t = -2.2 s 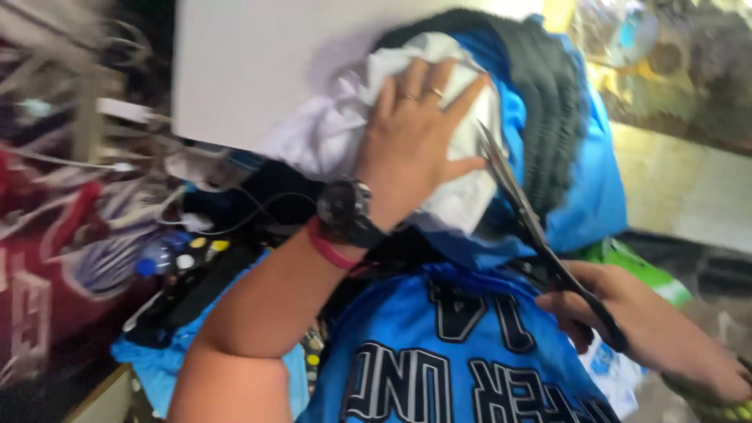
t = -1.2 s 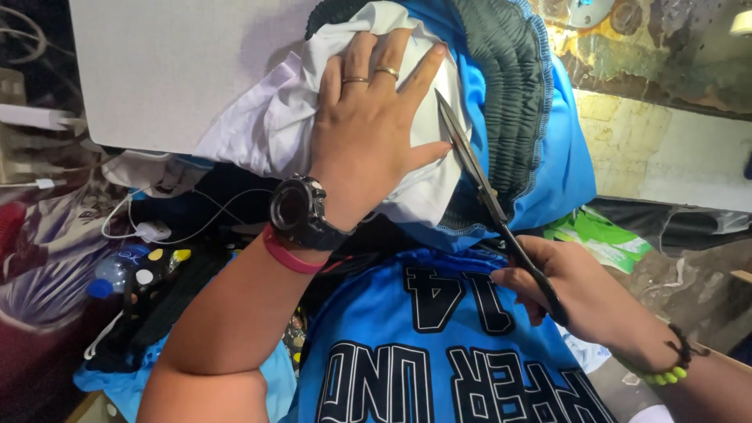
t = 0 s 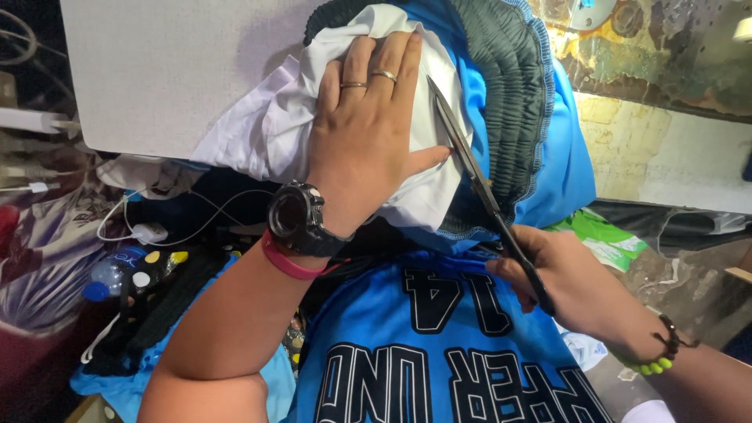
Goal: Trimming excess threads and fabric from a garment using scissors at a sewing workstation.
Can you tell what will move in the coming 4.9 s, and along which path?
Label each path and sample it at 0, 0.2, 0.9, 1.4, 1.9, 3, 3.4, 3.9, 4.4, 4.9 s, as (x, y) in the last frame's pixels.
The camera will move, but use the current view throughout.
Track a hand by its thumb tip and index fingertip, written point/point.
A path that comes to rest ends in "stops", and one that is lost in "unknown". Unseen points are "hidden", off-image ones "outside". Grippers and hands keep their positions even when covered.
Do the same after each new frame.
black-handled scissors: (482, 192) (482, 191) (476, 175) (476, 171) (471, 169) (479, 201) (484, 193) stops
blue shorts with dark waistband and white pocket lining: (444, 120) (444, 120) (443, 120) (443, 119) (444, 123) (461, 130) (459, 126) (459, 123) (456, 121) (464, 115)
left hand: (448, 149)/(412, 34) (448, 148)/(412, 34) (449, 148)/(413, 33) (449, 149)/(415, 25) (447, 150)/(413, 18) (413, 92)/(419, 76) (424, 74)/(428, 52) (421, 100)/(421, 52) (414, 79)/(413, 54) (389, 33)/(414, 59)
right hand: (487, 262)/(498, 277) (489, 260)/(504, 277) (482, 247)/(491, 260) (482, 242)/(493, 257) (477, 234)/(489, 249) (492, 269)/(506, 284) (491, 264)/(510, 278) (498, 258)/(519, 275) (500, 261)/(520, 274) (503, 263)/(529, 273)

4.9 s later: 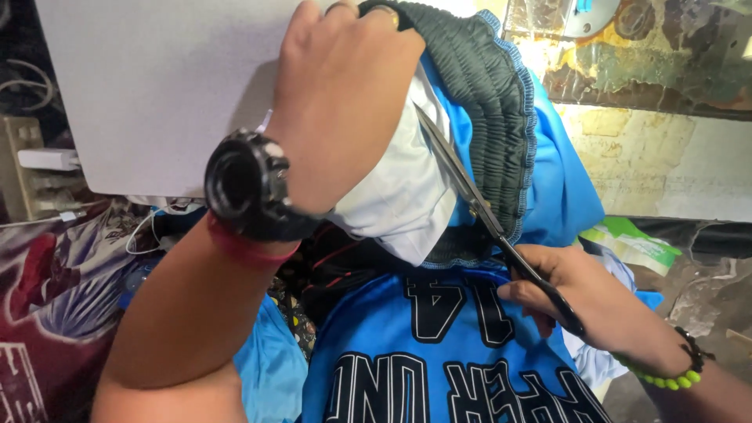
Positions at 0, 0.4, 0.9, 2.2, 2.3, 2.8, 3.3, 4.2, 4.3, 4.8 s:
black-handled scissors: (483, 214) (482, 212) (482, 213) (482, 206) (482, 206) (479, 206) (478, 209) (472, 203) stops
left hand: (362, 64)/(391, 88) (360, 86)/(385, 99) (357, 97)/(375, 98) (391, 108)/(399, 81) (391, 109)/(399, 83) (394, 111)/(398, 82) (397, 109)/(398, 83) (370, 81)/(401, 73) (377, 91)/(405, 70) (391, 105)/(407, 67)
right hand: (498, 288)/(525, 300) (499, 286)/(523, 299) (500, 286)/(523, 298) (497, 278)/(523, 291) (495, 277)/(520, 289) (495, 279)/(514, 293) (491, 279)/(509, 292) (488, 271)/(504, 286) (485, 273)/(503, 285) (485, 267)/(507, 284)

